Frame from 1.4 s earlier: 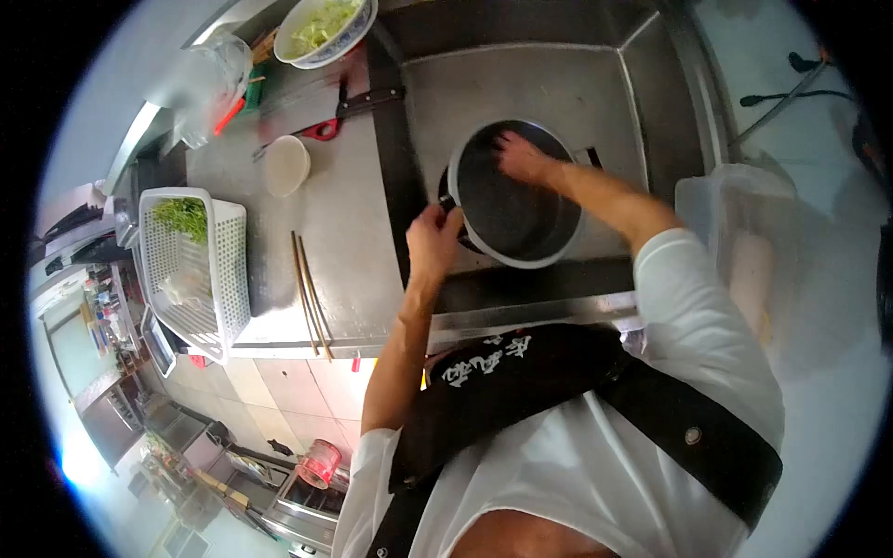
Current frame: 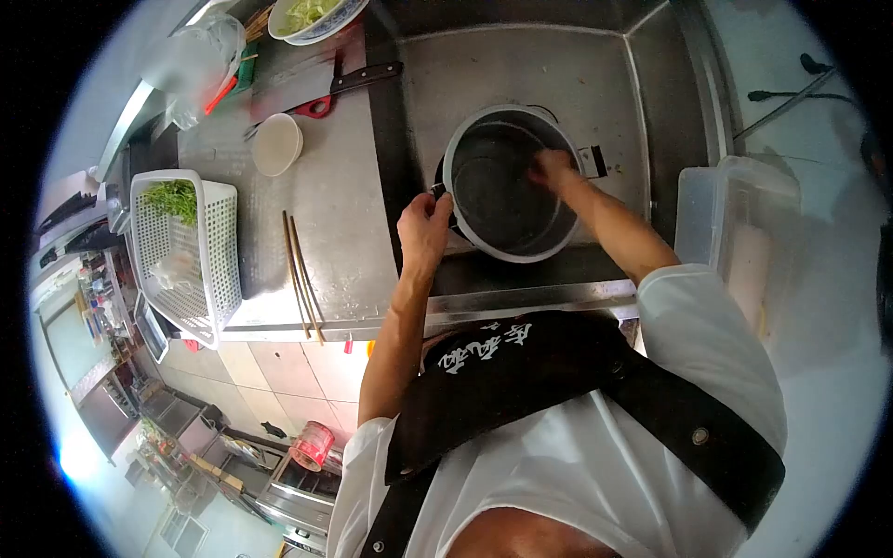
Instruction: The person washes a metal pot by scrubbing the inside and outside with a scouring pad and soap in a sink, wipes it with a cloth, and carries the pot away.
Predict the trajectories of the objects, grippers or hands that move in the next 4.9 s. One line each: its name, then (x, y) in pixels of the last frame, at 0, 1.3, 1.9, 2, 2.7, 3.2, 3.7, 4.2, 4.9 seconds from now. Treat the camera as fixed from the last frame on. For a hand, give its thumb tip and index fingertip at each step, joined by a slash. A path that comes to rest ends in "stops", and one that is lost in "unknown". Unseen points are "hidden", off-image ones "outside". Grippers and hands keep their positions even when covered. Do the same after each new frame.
dark steel scouring pad: (532, 174) (509, 145) (485, 155) (469, 145) (514, 215) (523, 206) (489, 219) (505, 152) (531, 39)
left hand: (447, 196)/(436, 209) (447, 187)/(435, 197) (438, 198)/(431, 212) (445, 197)/(436, 211) (461, 197)/(449, 210) (460, 200)/(448, 211) (454, 195)/(442, 208) (447, 204)/(436, 218) (433, 215)/(426, 229)
right hand: (533, 153)/(532, 150) (514, 155)/(512, 147) (493, 178)/(492, 143) (479, 182)/(473, 150) (522, 214)/(523, 208) (518, 202)/(513, 188) (503, 187)/(494, 187) (515, 170)/(504, 167) (588, 139)/(595, 149)

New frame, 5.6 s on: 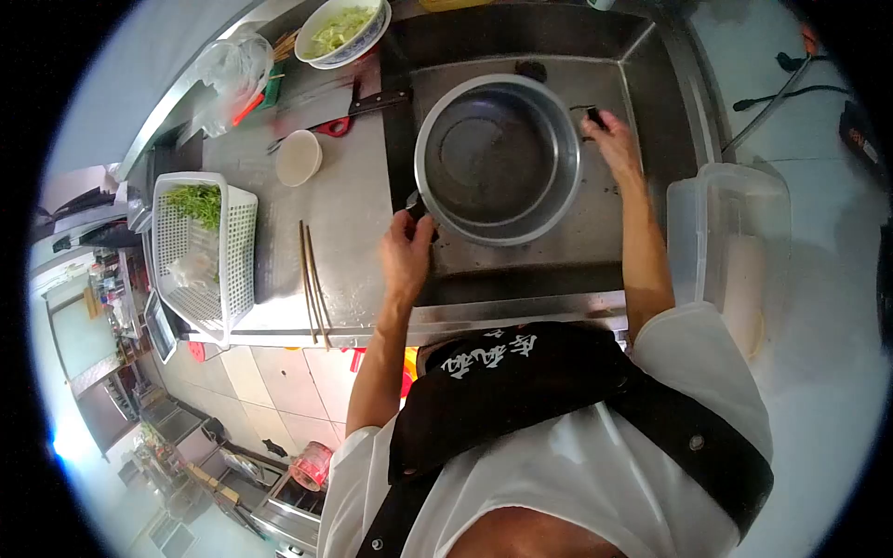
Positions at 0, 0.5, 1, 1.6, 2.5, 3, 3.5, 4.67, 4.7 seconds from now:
metal pot with two black handles: (498, 160) (468, 99) (427, 38) (434, 60) (474, 187) (410, 136) (283, 34) (509, 206) (506, 227)
left hand: (426, 217)/(417, 226) (442, 200)/(430, 181) (440, 248)/(432, 232) (437, 314)/(433, 310) (371, 315)/(382, 306) (351, 278)/(356, 266) (274, 230)/(272, 221) (394, 284)/(401, 281) (396, 287)/(404, 283)
right hand: (581, 124)/(582, 122) (575, 105)/(574, 99) (573, 66)/(563, 57) (571, 75)/(564, 62) (591, 117)/(615, 111) (601, 525)/outside outside (560, 144)/(571, 162) (559, 148)/(570, 168)

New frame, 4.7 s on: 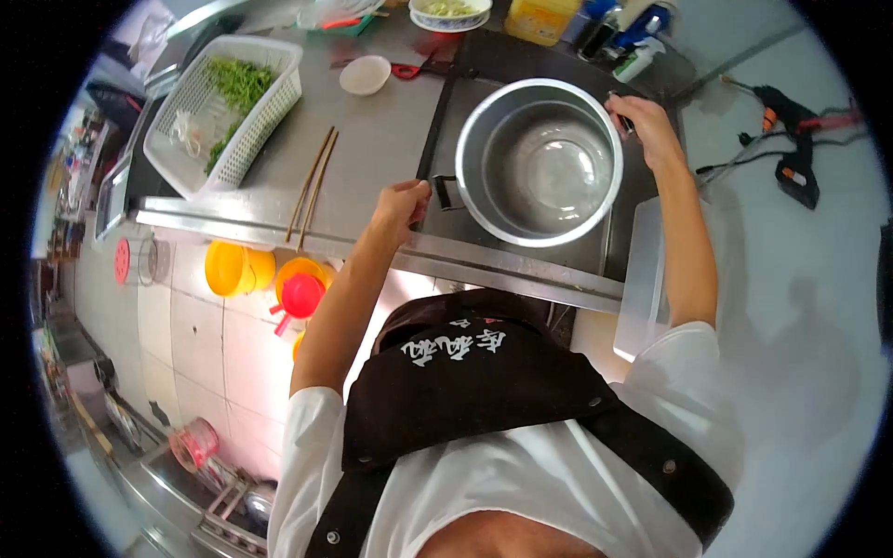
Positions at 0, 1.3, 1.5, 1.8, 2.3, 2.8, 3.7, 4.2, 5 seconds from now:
red plastic water scoop: (312, 362) (312, 362) (312, 362) (312, 362) (314, 362) (315, 362) (257, 306) (518, 118) (239, 336)
left hand: (427, 184)/(430, 187) (326, 364)/(336, 365) (328, 347)/(335, 348) (320, 334)/(326, 338) (328, 336)/(329, 339) (330, 370)/(320, 375) (282, 377)/(257, 363) (454, 177)/(469, 140) (290, 373)/(273, 376)
right hand: (612, 98)/(611, 113) (588, 228)/(586, 228) (587, 232)/(586, 229) (616, 235)/(615, 226) unknown

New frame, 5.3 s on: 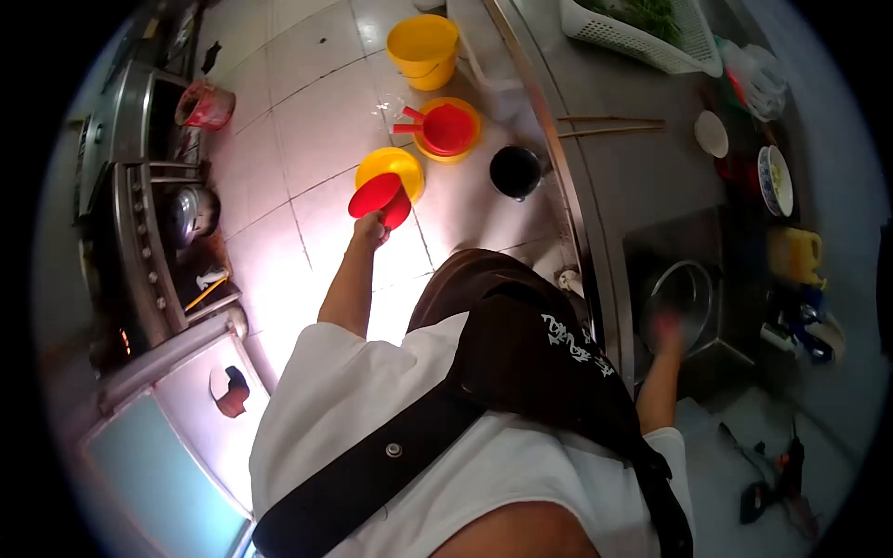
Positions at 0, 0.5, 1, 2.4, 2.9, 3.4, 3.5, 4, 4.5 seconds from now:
metal pot with two black handles: (675, 310) (675, 310) (672, 308) (720, 323) (714, 315) (718, 307) (726, 313) (742, 303) (771, 311)
red plastic water scoop: (380, 201) (387, 193) (436, 194) stops
left hand: (382, 213)/(382, 212) (358, 174)/(365, 179) (480, 95)/(477, 89) (703, 247)/(697, 254) (707, 241)/(703, 251) (744, 264)/(734, 267) (756, 280)/(743, 279) (756, 379)/(763, 368) (767, 381)/(776, 382)
right hand: (675, 314)/(671, 313) (675, 334)/(672, 332) (658, 352)/(653, 353) (776, 364)/(761, 366) (771, 354)/(758, 360) (750, 356)/(738, 357) (751, 367)/(738, 366) (702, 326)/(701, 320) (739, 313)/(739, 309)

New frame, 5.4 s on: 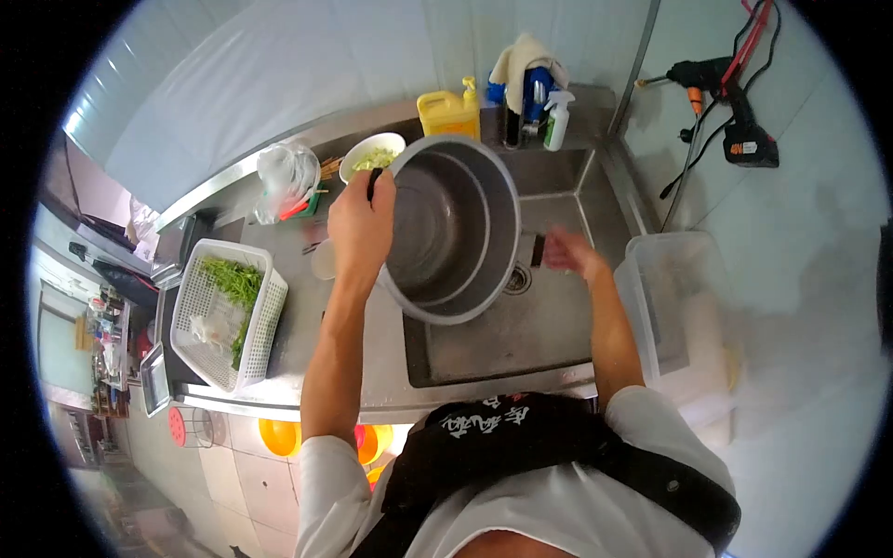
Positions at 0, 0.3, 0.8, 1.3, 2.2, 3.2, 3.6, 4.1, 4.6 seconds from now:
metal pot with two black handles: (444, 230) (426, 263) (426, 289) (426, 265) (512, 227) (467, 294) (475, 277) (416, 264) (443, 294)
beige cloth: (526, 64) (526, 64) (524, 57) (564, 236) (516, 289) (482, 256) (464, 225) (393, 200) (387, 310)
left hand: (389, 174)/(381, 188) (407, 198)/(397, 208) (386, 216)/(381, 227) (390, 195)/(383, 206) (490, 358)/(495, 339) (446, 202)/(433, 223) (477, 237)/(458, 245) (353, 205)/(353, 215) (405, 208)/(398, 217)
right hand: (552, 236)/(549, 238) (561, 98)/(567, 82) (557, 28)/(560, 28) (537, 221)/(536, 219) (500, 273)/(498, 255) (491, 251)/(501, 240) (417, 232)/(423, 207) (399, 229)/(387, 210) (380, 290)/(379, 287)

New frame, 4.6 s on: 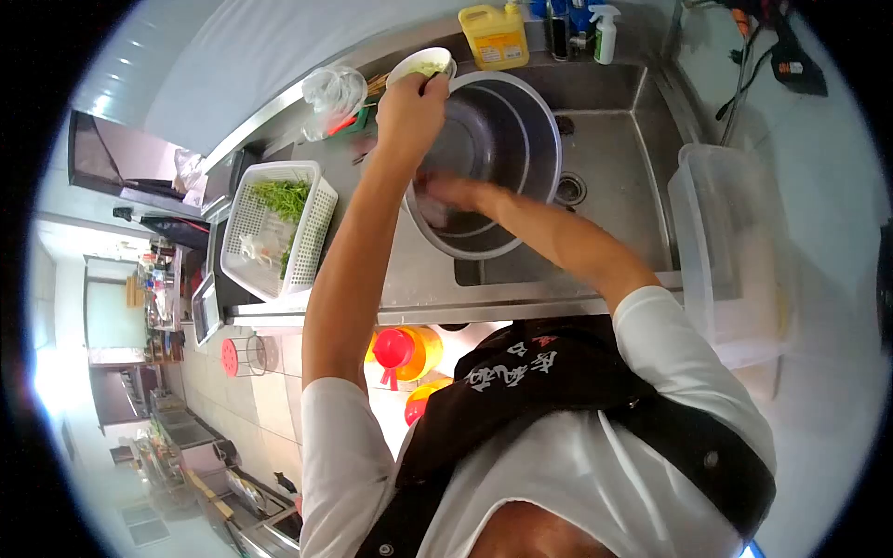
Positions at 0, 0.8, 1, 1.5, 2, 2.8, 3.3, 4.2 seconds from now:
metal pot with two black handles: (481, 165) (460, 178) (476, 195) (461, 171) (450, 161) (306, 341) (337, 529) outside
beige cloth: (433, 204) (474, 167) (471, 217) (486, 206) (499, 124) hidden hidden hidden
left hand: (438, 80)/(434, 93) (427, 87)/(408, 94) (458, 89)/(419, 73) (416, 95)/(396, 79) (414, 63)/(389, 48) (228, 310)/(209, 293) (295, 533)/(280, 529) outside
right hand: (424, 180)/(424, 180) (470, 155)/(454, 141) (465, 211)/(459, 198) (482, 198)/(469, 192) (501, 91)/(504, 95) outside (443, 130)/(433, 97) (385, 553)/(388, 554)

